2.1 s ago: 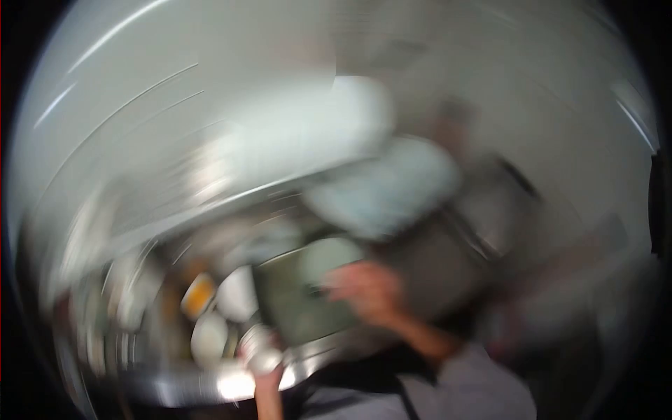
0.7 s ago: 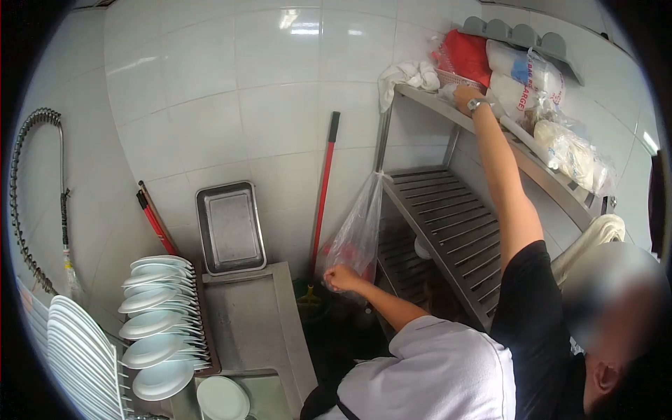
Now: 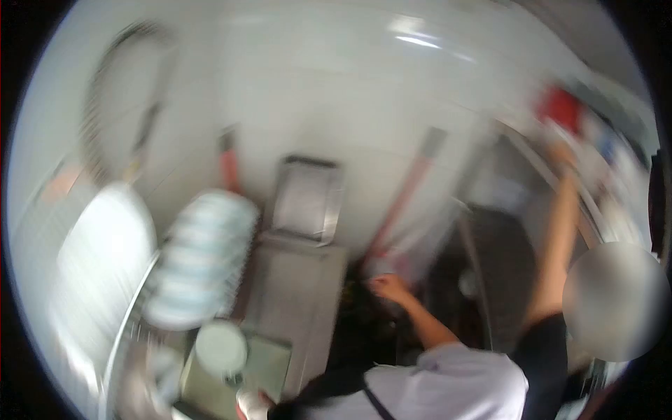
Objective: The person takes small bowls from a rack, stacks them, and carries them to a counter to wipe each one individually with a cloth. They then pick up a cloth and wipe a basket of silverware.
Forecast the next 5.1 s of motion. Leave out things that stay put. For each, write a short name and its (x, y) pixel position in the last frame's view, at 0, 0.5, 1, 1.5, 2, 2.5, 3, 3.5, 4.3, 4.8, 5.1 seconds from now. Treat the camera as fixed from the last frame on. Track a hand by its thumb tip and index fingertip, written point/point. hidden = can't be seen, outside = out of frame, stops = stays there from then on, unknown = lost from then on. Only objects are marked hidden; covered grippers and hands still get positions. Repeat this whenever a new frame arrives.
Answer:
tall stack of small white bowls: (252, 406) (258, 404) outside outside outside outside outside outside outside outside outside
short stack of small white bowls: hidden (75, 371) (86, 380) (83, 365) (62, 340) (75, 349) hidden (59, 333) hidden hidden hidden
left hand: (230, 384)/(243, 376) (238, 407)/(244, 394) outside outside outside outside outside outside outside outside outside
right hand: (373, 284)/(370, 284) (211, 308)/(196, 296) (98, 386)/(84, 366) (81, 359)/(71, 351) (63, 339)/(52, 325) (73, 348)/(64, 333) unknown

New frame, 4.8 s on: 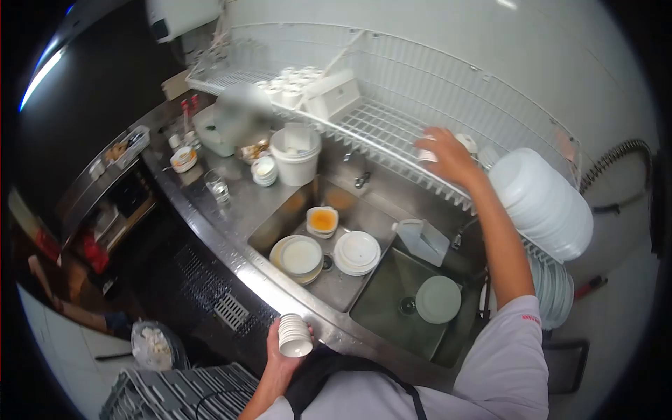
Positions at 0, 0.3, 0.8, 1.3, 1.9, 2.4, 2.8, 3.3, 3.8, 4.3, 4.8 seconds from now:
tall stack of small white bowls: (294, 336) (288, 336) (211, 276) (142, 252) (101, 243) (81, 238) (78, 223) (83, 204) (95, 191) (92, 192) (96, 187)
short stack of small white bowls: (428, 151) (428, 156) (450, 102) (180, 198) (108, 200) (93, 192) (101, 183) (99, 173) stops
left hand: (277, 319)/(298, 318) (266, 319)/(286, 317) (179, 260)/(195, 255) (118, 241)/(124, 235) (87, 236)/(92, 228) (70, 233)/(73, 227) (69, 216)/(72, 210) (74, 197)/(77, 194) (86, 187)/(91, 185) (86, 186)/(84, 182) (91, 186)/(90, 183)
right hand: (430, 163)/(420, 148) (432, 165)/(424, 148) (441, 101)/(452, 91) (176, 197)/(186, 187) (105, 199)/(107, 202) (91, 191)/(94, 191) (99, 183)/(103, 182) (97, 170)/(102, 169) (86, 181)/(90, 181) (87, 184)/(92, 184) (96, 161)/(98, 158)

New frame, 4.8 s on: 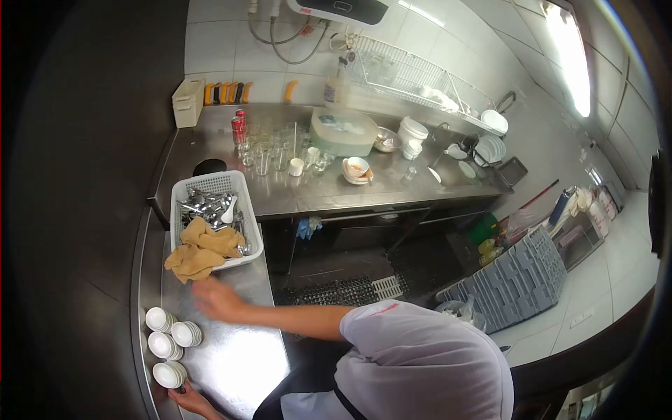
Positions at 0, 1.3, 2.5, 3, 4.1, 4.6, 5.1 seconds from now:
short stack of small white bowls: (187, 334) (187, 334) (187, 334) (187, 334) (207, 371) stops
tan cloth: (204, 250) (246, 257) (348, 411) outside outside outside outside
left hand: (183, 381)/(169, 382) (241, 269)/(232, 263) outside unknown
right hand: (200, 302)/(195, 293) (314, 319)/(302, 327) (396, 380)/(388, 381) (368, 410)/outside (219, 387)/(193, 373) stops

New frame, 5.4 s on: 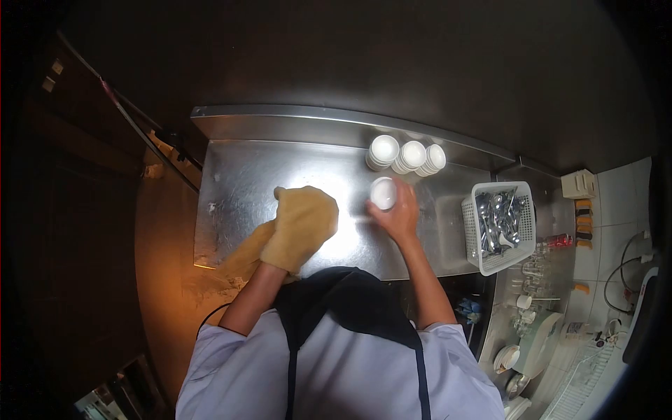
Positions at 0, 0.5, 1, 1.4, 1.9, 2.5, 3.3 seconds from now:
tan cloth: (297, 228) (252, 210) (259, 225) (258, 236) (260, 248) (270, 268) (259, 282)
small white bowl: (383, 192) (238, 171) hidden hidden hidden (281, 202) (296, 151)
left hand: (334, 208)/(332, 194) (221, 161)/(244, 142) (247, 206)/(258, 185) (255, 220)/(262, 204) (264, 227)/(271, 216) (260, 237)/(257, 230) (249, 254)/(248, 239)
right hand: (370, 203)/(390, 178) (307, 266)/(301, 254) (273, 213)/(265, 202) (268, 212)/(270, 199) (275, 214)/(272, 203) (285, 202)/(286, 201) (293, 266)/(290, 253)

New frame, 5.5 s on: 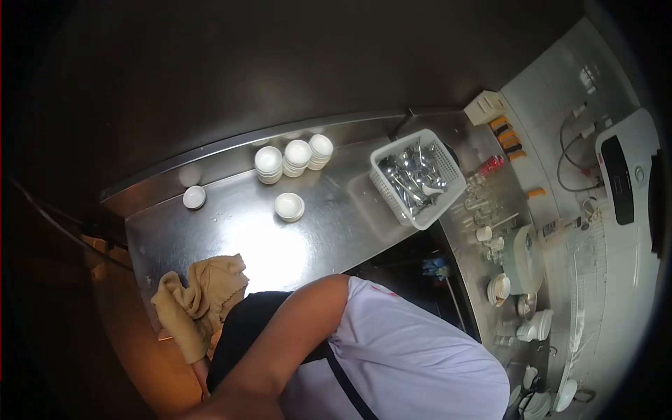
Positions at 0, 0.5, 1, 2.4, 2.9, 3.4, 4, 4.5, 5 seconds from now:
short stack of small white bowls: (290, 207) (290, 207) (290, 207) (212, 255) (103, 289) (89, 304) (192, 286) hidden hidden
tan cloth: (197, 299) (210, 297) (225, 294) (176, 303) (125, 303) (105, 306) (170, 285) (173, 284) (184, 274)

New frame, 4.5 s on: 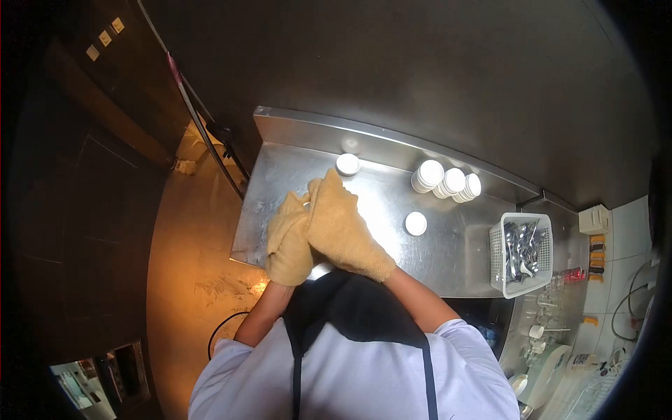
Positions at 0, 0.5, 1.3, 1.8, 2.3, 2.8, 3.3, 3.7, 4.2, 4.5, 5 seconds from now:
short stack of small white bowls: hidden hidden (307, 205) (316, 207) (319, 219) (323, 230) (327, 241) (333, 242) (312, 218) (303, 209) (309, 217)
tan cloth: (320, 229) (328, 225) (321, 218) (332, 221) (311, 224) (306, 226) (304, 230) (312, 232) (316, 231) (313, 222) (307, 217)
small white bowl: hidden hidden (304, 199) (312, 202) (322, 202) (330, 201) (329, 200) (337, 177) (344, 158) stops
left hand: (322, 226)/(323, 210) (320, 235)/(320, 220) (293, 188)/(310, 185) (316, 187)/(328, 185) (324, 217)/(327, 200) (329, 221)/(324, 206) (340, 240)/(340, 211) (330, 225)/(320, 206) (324, 217)/(324, 205) (307, 199)/(317, 195) (320, 211)/(329, 198)
right hand: (320, 217)/(323, 210) (330, 218)/(331, 208) (339, 200)/(341, 194) (418, 206)/(391, 196) (333, 212)/(336, 201) (330, 205)/(337, 202) (333, 220)/(335, 196) (339, 202)/(343, 203) (355, 167)/(355, 167) (361, 181)/(357, 174) (318, 239)/(309, 217)

